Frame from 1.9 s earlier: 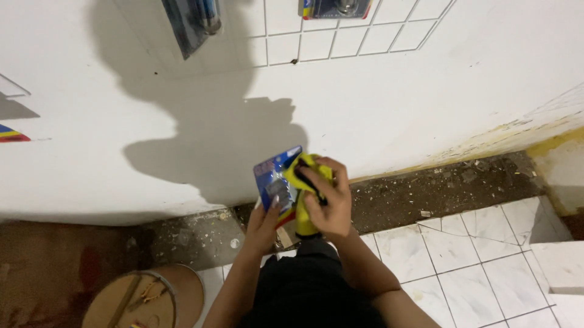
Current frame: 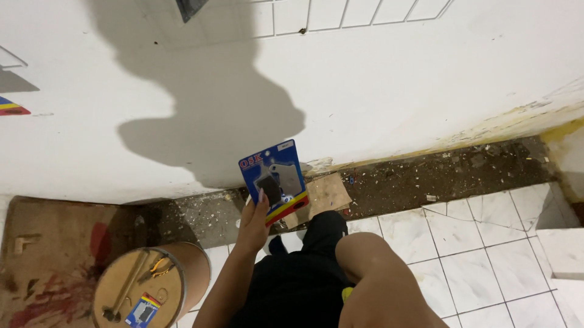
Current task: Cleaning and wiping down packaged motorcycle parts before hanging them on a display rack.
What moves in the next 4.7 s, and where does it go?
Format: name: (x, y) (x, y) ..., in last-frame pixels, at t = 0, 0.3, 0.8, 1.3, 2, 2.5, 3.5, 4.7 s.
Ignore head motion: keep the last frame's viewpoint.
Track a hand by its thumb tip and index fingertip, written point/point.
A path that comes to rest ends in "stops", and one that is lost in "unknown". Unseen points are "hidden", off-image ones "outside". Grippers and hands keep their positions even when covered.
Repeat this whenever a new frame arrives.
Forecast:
blue OSK brake pad package: (274, 182) (276, 181) (275, 155) (293, 163) (295, 146) (306, 161) (332, 190) (304, 200)
yellow and black cloth: (347, 294) (352, 315) (304, 180) (322, 156) (327, 166) (372, 166) (374, 175) (336, 196)
left hand: (266, 184)/(276, 196) (267, 191)/(274, 204) (288, 195)/(292, 190) (302, 186)/(309, 183) (292, 176)/(301, 167) (287, 173)/(301, 170) (323, 200)/(330, 203) (311, 215)/(314, 214)
right hand: (490, 327)/(471, 304) (356, 232)/(349, 218) (303, 182)/(306, 165) (316, 154)/(319, 141) (320, 183)/(322, 157) (371, 159)/(378, 134) (371, 184)/(367, 162) (333, 202)/(332, 180)

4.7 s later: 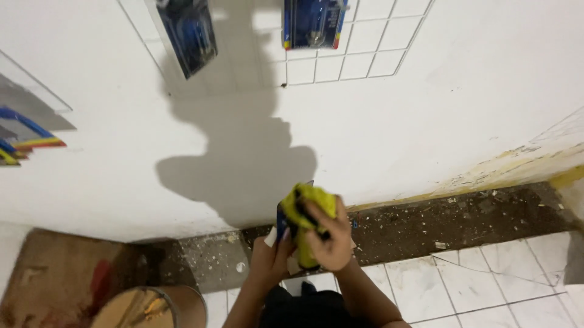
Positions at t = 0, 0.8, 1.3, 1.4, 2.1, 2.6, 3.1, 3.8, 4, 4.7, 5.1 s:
blue OSK brake pad package: (284, 223) (269, 205) (276, 202) (275, 198) (270, 196) (276, 203) (292, 202) (281, 196) (292, 203) (299, 205) (297, 217)
yellow and black cloth: (308, 217) (306, 217) (310, 224) (300, 238) (308, 236) (338, 199) (323, 213) (301, 227) (315, 216) (329, 193) (327, 196)
left hand: (288, 237)/(293, 237) (263, 224)/(274, 222) (268, 222)/(283, 220) (267, 220)/(281, 221) (263, 221)/(279, 219) (269, 219)/(282, 216) (284, 208)/(269, 186) (269, 218)/(278, 207) (287, 224)/(293, 218) (314, 230)/(306, 208) (296, 242)/(287, 224)
right hand: (306, 223)/(303, 201) (304, 227)/(300, 199) (305, 230)/(298, 216) (298, 240)/(290, 228) (305, 243)/(295, 228) (332, 205)/(331, 186) (307, 226)/(310, 194) (295, 245)/(291, 219) (306, 229)/(307, 207) (318, 198)/(323, 174) (317, 204)/(321, 179)

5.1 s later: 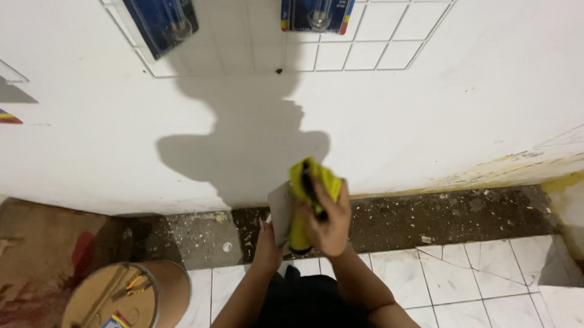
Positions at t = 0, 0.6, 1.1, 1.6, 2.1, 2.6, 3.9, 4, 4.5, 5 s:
blue OSK brake pad package: (282, 210) (276, 211) (282, 202) (269, 205) (263, 200) (252, 192) (261, 198) (264, 198) (273, 195) (272, 200)
yellow and black cloth: (310, 197) (296, 205) (289, 226) (295, 217) (299, 235) (286, 253) (304, 223) (302, 224) (287, 232) (295, 191)
left hand: (280, 236)/(272, 217) (269, 229)/(280, 223) (268, 227)/(281, 215) (262, 232)/(270, 226) (266, 233)/(259, 222) (240, 224)/(250, 209) (259, 224)/(253, 215) (272, 233)/(254, 219) (262, 223)/(281, 220) (264, 218)/(274, 224)
right hand: (300, 204)/(305, 179) (286, 210)/(289, 190) (282, 234)/(281, 210) (286, 219)/(290, 198) (283, 234)/(287, 223) (273, 256)/(270, 235) (295, 226)/(296, 208) (292, 229)/(292, 210) (283, 234)/(289, 217) (290, 203)/(298, 186)

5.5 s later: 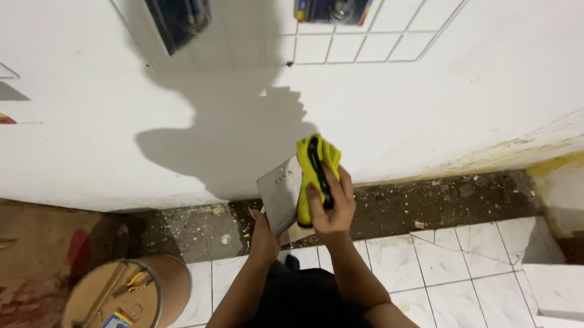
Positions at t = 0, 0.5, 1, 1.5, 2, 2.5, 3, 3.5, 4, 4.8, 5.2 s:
blue OSK brake pad package: (282, 193) (283, 187) (290, 189) (282, 187) (289, 191) (286, 195) (282, 177) (284, 183) (266, 182) (252, 173) (251, 172)
yellow and black cloth: (316, 175) (312, 174) (313, 176) (299, 190) (311, 180) (308, 190) (285, 213) (281, 227) (289, 218) (284, 235) (285, 232)
left hand: (255, 210)/(278, 204) (266, 192)/(266, 190) (276, 211)/(281, 199) (276, 203)/(285, 181) (281, 204)/(287, 180) (275, 208)/(293, 198) (274, 211)/(273, 194) (272, 209)/(270, 191) (271, 220)/(257, 207) (240, 199)/(240, 201) (253, 197)/(235, 195)
right hand: (311, 184)/(319, 167) (307, 180)/(315, 156) (307, 173)/(311, 153) (293, 192)/(296, 176) (304, 174)/(306, 157) (296, 187)/(301, 169) (278, 206)/(280, 191) (273, 224)/(271, 208) (278, 215)/(279, 200) (274, 229)/(272, 215) (275, 225)/(274, 212)

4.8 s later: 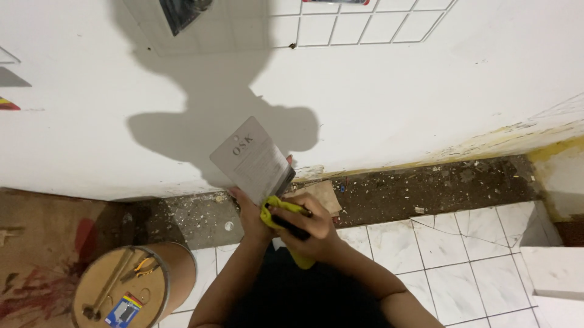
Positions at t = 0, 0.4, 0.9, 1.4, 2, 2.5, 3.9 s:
blue OSK brake pad package: (254, 162) (253, 161) (254, 165) (264, 168) (274, 172) (283, 180) (277, 181)
yellow and black cloth: (287, 223) (288, 221) (290, 222) (294, 203) (298, 187) (297, 183) (293, 179)
left hand: (242, 189)/(242, 190) (255, 186)/(237, 185) (238, 196)/(248, 181) (264, 207)/(250, 195) (279, 205)/(272, 189) (274, 189)/(288, 185) (266, 190)/(274, 181)
right hand: (277, 218)/(275, 203) (278, 213)/(277, 201) (283, 222)/(278, 210) (286, 207)/(288, 191) (290, 189)/(292, 174) (290, 178)/(294, 160) (283, 171)/(290, 153)

